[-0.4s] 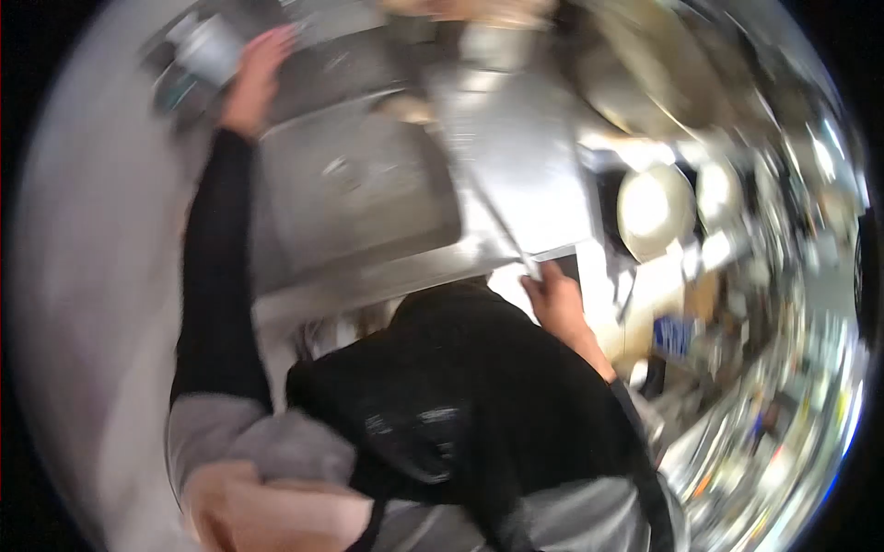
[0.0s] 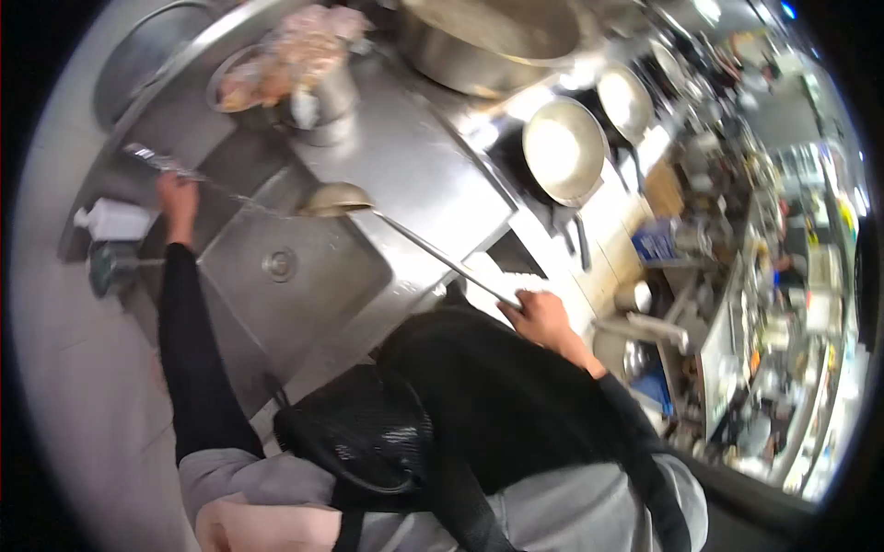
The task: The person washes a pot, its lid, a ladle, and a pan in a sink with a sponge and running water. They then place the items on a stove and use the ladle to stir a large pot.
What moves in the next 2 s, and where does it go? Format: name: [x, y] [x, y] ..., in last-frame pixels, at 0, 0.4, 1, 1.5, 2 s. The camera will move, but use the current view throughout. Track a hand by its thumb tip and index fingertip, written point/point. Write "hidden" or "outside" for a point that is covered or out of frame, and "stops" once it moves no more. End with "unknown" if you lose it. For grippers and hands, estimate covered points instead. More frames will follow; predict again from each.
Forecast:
long-handled metal ladle: [338, 201] [403, 41] [684, 98] [693, 143] [687, 72]
large silver frying pan with black handle: [564, 152] [564, 152] [564, 152] [562, 151] [538, 188]
left hand: [188, 170]/[179, 164] [263, 217]/[253, 205] [543, 238]/[544, 236] [592, 238]/[590, 242] [543, 332]/[526, 336]
right hand: [502, 304]/[521, 308] [536, 255]/[539, 258] [650, 212]/[649, 223] [658, 251]/[658, 260] [651, 224]/[650, 231]

